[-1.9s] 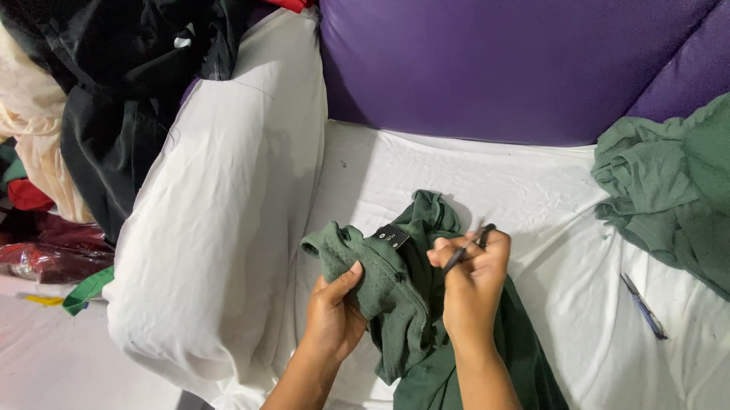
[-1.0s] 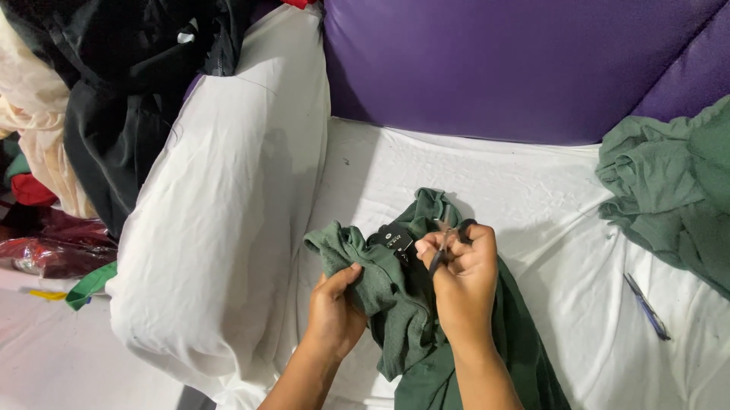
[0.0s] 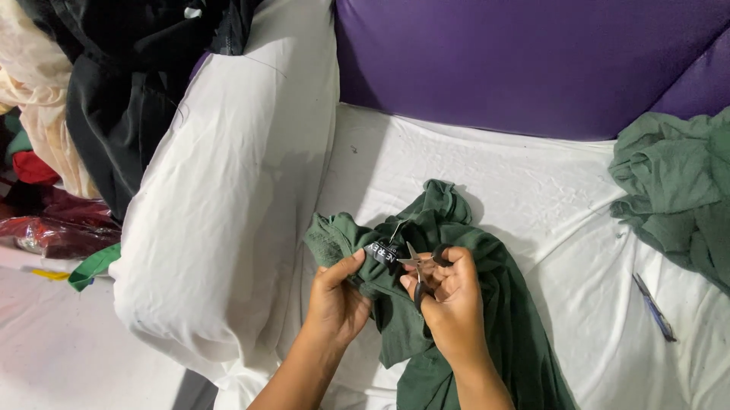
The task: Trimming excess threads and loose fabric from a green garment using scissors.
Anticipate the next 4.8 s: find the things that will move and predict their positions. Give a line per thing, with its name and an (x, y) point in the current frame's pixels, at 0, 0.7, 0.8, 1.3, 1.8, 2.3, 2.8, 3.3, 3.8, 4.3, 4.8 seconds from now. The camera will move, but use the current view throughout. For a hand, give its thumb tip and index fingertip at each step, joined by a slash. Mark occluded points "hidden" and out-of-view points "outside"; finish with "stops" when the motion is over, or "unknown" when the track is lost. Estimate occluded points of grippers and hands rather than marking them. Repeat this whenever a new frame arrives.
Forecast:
green garment with black tags: (416, 310) (415, 309) (416, 310) (420, 308) (401, 310) (415, 311) (404, 308) (396, 314) (395, 315) (392, 318) (409, 311)
black-handled scissors: (420, 263) (433, 260) (443, 262) (455, 256) (403, 249) (454, 236) (411, 237) (390, 249) (396, 246) (384, 248) (427, 241)
left hand: (365, 255)/(364, 247) (356, 246)/(364, 234) (347, 241)/(350, 230) (349, 241)/(351, 234) (378, 256)/(390, 257) (385, 257)/(387, 256) (383, 257)/(386, 255) (380, 259)/(386, 261) (380, 258)/(387, 246) (383, 256)/(386, 251) (367, 247)/(376, 249)
right hand: (406, 281)/(432, 260) (412, 272)/(445, 256) (422, 273)/(454, 259) (429, 270)/(460, 258) (392, 256)/(424, 243) (429, 237)/(466, 232) (398, 244)/(432, 230) (401, 255)/(412, 238) (386, 257)/(413, 239) (390, 254)/(403, 237) (407, 256)/(439, 236)

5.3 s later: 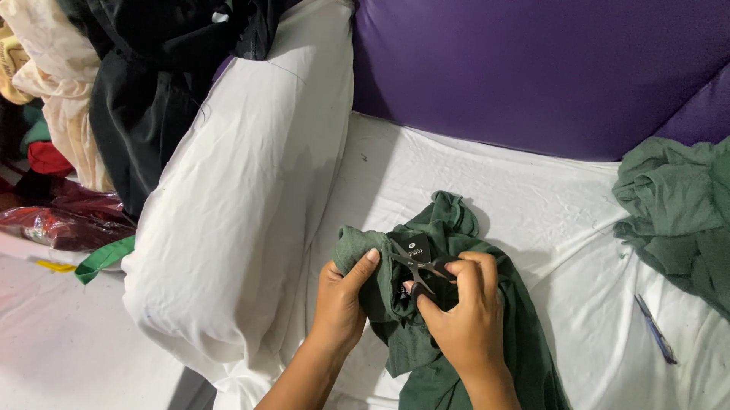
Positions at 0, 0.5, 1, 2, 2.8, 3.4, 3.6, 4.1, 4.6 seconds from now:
green garment with black tags: (415, 321) (415, 322) (419, 322) (416, 323) (411, 327) (419, 309) (418, 310) (440, 313) (438, 306)
black-handled scissors: (417, 269) (416, 272) (423, 273) (417, 277) (429, 286) (440, 272) (436, 270) (466, 260) (494, 295)
left hand: (377, 253)/(383, 256) (376, 254)/(383, 255) (380, 256)/(384, 258) (381, 259)/(385, 260) (376, 257)/(381, 264) (345, 246)/(358, 222) (344, 242)/(348, 212) (376, 255)/(376, 259) (370, 242)/(368, 229)
right hand: (415, 286)/(450, 273) (427, 291)/(447, 285) (439, 281)/(451, 291) (419, 289)/(445, 293) (402, 302)/(439, 280) (418, 289)/(439, 264) (421, 273)/(443, 264) (434, 270)/(460, 263) (454, 301)/(481, 276)

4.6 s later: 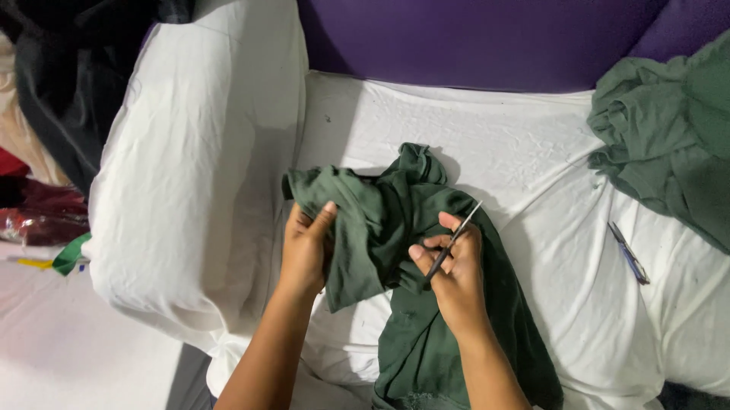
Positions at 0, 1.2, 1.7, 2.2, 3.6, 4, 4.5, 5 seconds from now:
green garment with black tags: (405, 256) (431, 258) (436, 256) (430, 249) (412, 250) (406, 252) (412, 251) (406, 253)
black-handled scissors: (454, 238) (504, 255) (533, 246) (522, 251) (457, 198) (418, 213) (454, 207) (416, 229)
left hand: (331, 202)/(329, 190) (293, 202)/(272, 178) (299, 191)/(283, 171) (331, 201)/(311, 177) (309, 197)/(298, 172) (305, 199)/(295, 174) stops
right hand: (415, 249)/(442, 221) (471, 253)/(492, 252) (498, 249)/(521, 247) (494, 249)/(522, 242) (432, 197)/(457, 195) (396, 215)/(422, 202) (425, 210)/(452, 208) (405, 234)/(422, 219)

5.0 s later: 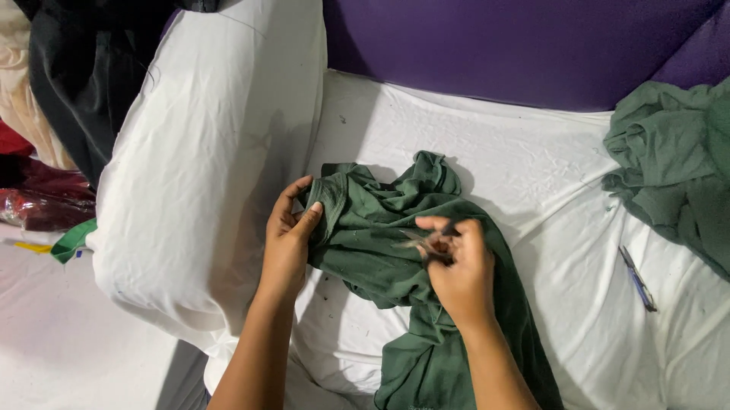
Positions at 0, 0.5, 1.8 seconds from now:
green garment with black tags: (417, 266) (419, 267) (441, 266)
black-handled scissors: (431, 244) (473, 224) (367, 240)
left hand: (317, 204)/(310, 180) (314, 202)/(314, 175) (327, 214)/(327, 184)
right hand: (419, 247)/(438, 234) (443, 218)/(468, 221) (369, 240)/(373, 233)

